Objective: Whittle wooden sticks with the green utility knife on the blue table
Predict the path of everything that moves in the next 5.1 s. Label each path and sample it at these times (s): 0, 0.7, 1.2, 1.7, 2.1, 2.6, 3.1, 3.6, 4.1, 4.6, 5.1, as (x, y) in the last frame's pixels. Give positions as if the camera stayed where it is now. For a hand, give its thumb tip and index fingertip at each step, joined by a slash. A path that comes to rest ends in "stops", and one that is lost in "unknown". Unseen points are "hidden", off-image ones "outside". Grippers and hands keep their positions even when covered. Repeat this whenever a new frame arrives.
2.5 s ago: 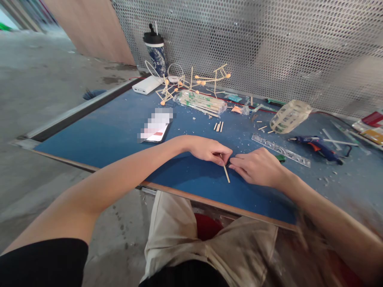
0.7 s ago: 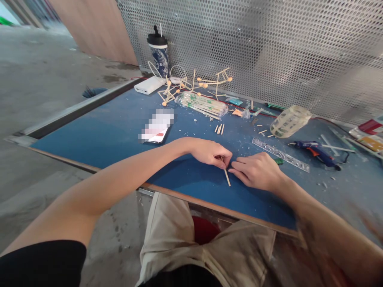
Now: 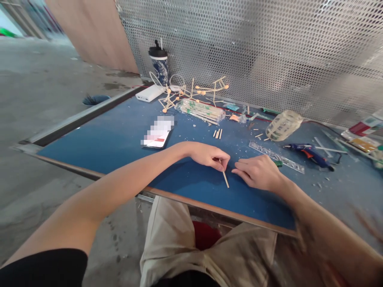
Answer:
thin wooden stick: (224, 175) (241, 150) (244, 160) (240, 159) (238, 166) (239, 165) (237, 154) (229, 182) (222, 186) (221, 187) (221, 189)
green utility knife: (259, 167) (263, 150) (263, 150) (263, 150) (263, 150) (263, 150) (264, 149) (262, 150) (259, 159) (251, 174) (252, 178)
left hand: (223, 171)/(223, 172) (238, 151)/(236, 152) (240, 160)/(237, 168) (238, 160)/(233, 166) (237, 168)/(229, 174) (237, 168)/(235, 177) (232, 155)/(232, 159) (225, 175)/(223, 181) (220, 180)/(221, 185) (220, 182)/(221, 186) (220, 184)/(219, 186)
right hand: (235, 170)/(241, 173) (247, 155)/(242, 155) (248, 163)/(249, 169) (245, 163)/(243, 168) (246, 169)/(244, 175) (245, 170)/(245, 176) (253, 150)/(252, 150) (255, 150)/(248, 144) (249, 168)/(244, 165) (240, 182)/(233, 181) (234, 190)/(232, 191)

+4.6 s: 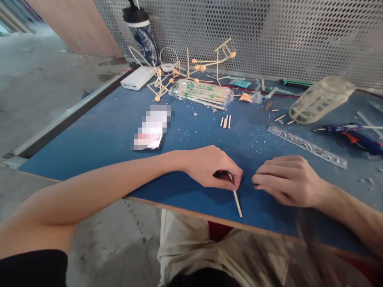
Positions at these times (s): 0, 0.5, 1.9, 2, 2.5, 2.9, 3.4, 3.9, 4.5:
green utility knife: (280, 180) (280, 184) (280, 185) (279, 185) (279, 185) (278, 184) (278, 186) stops
right hand: (260, 186)/(251, 185) (253, 196)/(250, 196) (255, 193)/(250, 198) (255, 195)/(251, 198) (258, 194)/(251, 201) stops

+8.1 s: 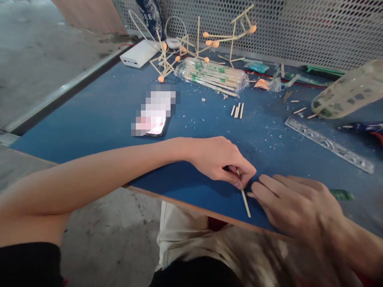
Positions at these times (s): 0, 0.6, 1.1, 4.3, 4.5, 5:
green utility knife: (300, 195) (301, 188) (302, 194) (299, 192) (297, 185) (298, 185)

